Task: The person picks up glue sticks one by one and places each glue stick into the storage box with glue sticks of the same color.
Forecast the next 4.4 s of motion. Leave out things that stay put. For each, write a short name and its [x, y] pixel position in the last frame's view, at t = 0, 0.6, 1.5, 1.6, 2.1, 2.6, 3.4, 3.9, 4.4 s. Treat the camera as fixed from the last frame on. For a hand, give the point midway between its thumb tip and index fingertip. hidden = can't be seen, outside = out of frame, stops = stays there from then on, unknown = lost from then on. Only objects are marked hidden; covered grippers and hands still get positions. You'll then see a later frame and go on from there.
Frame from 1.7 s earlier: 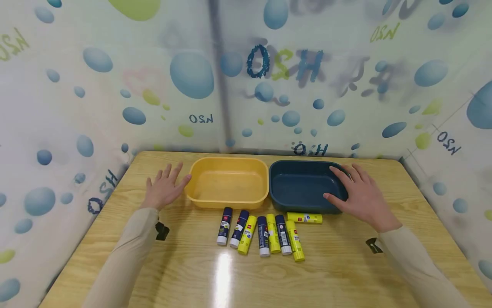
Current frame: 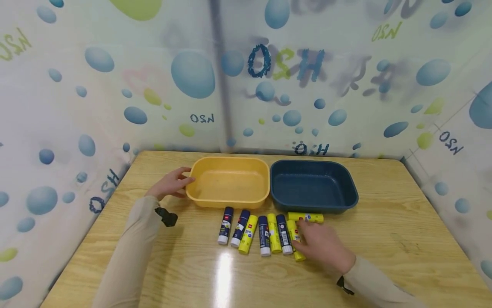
yellow glue stick: [295, 239] [295, 238] [298, 239] [297, 239] [300, 237] [298, 228] [302, 196] [304, 185] [302, 181]
right hand: [290, 237] [289, 236] [288, 235] [287, 235] [292, 234] [292, 226] [296, 195] [296, 184] [294, 179]

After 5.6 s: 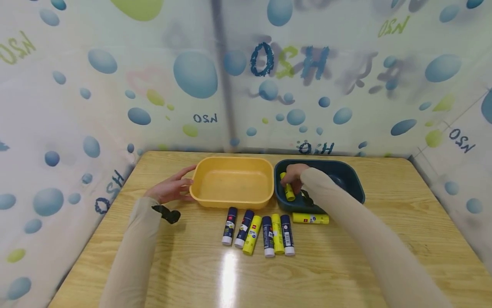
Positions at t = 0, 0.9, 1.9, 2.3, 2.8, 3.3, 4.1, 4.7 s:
right hand: [282, 187] [284, 183] [288, 194] [289, 206] [296, 223] [298, 234] [308, 233] [308, 228]

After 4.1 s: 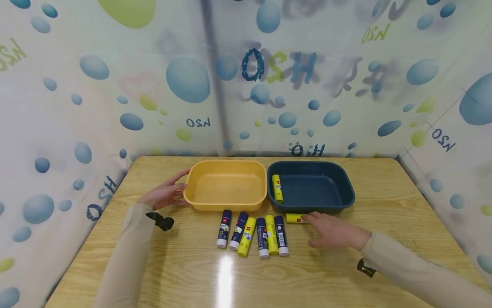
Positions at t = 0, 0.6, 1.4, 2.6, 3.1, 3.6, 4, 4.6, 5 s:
yellow glue stick: [301, 219] [303, 220] [301, 227] [302, 228] [300, 226] [298, 224] [296, 222] [295, 213] [296, 205]
right hand: [301, 233] [301, 228] [299, 230] [298, 233] [298, 231] [297, 229] [293, 227] [294, 219] [295, 210]

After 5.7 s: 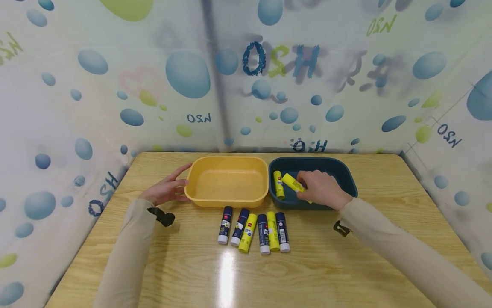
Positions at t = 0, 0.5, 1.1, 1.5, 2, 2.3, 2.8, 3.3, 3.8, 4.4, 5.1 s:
yellow glue stick: [298, 187] [302, 183] [297, 181] [290, 184] [287, 184] stops
right hand: [295, 191] [299, 185] [292, 182] [285, 183] [282, 184] [281, 182] [283, 181] [282, 191] [280, 205] [278, 227] [278, 241]

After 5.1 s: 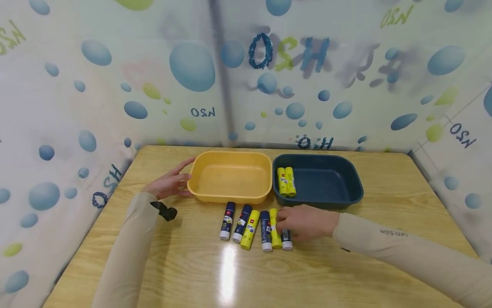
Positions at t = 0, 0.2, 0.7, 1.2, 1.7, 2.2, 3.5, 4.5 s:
dark blue glue stick: [286, 234] [289, 236] [293, 241] [292, 241] [293, 241] [288, 235] [270, 213] [250, 189]
right hand: [281, 239] [284, 239] [284, 239] [283, 236] [285, 234] [285, 229] [266, 209] [248, 187]

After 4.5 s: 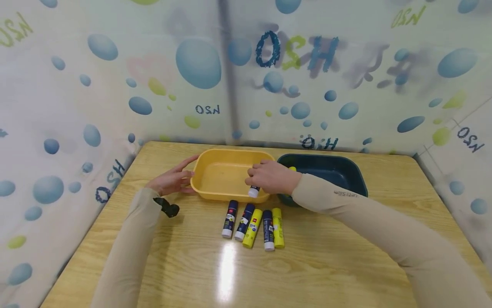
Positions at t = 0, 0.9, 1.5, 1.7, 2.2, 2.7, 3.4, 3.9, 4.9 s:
dark blue glue stick: [254, 188] [259, 183] [254, 192] [256, 192] [262, 193] [267, 184] stops
right hand: [252, 186] [252, 182] [253, 192] [256, 192] [256, 191] [262, 185] [270, 203] [275, 225] [276, 236]

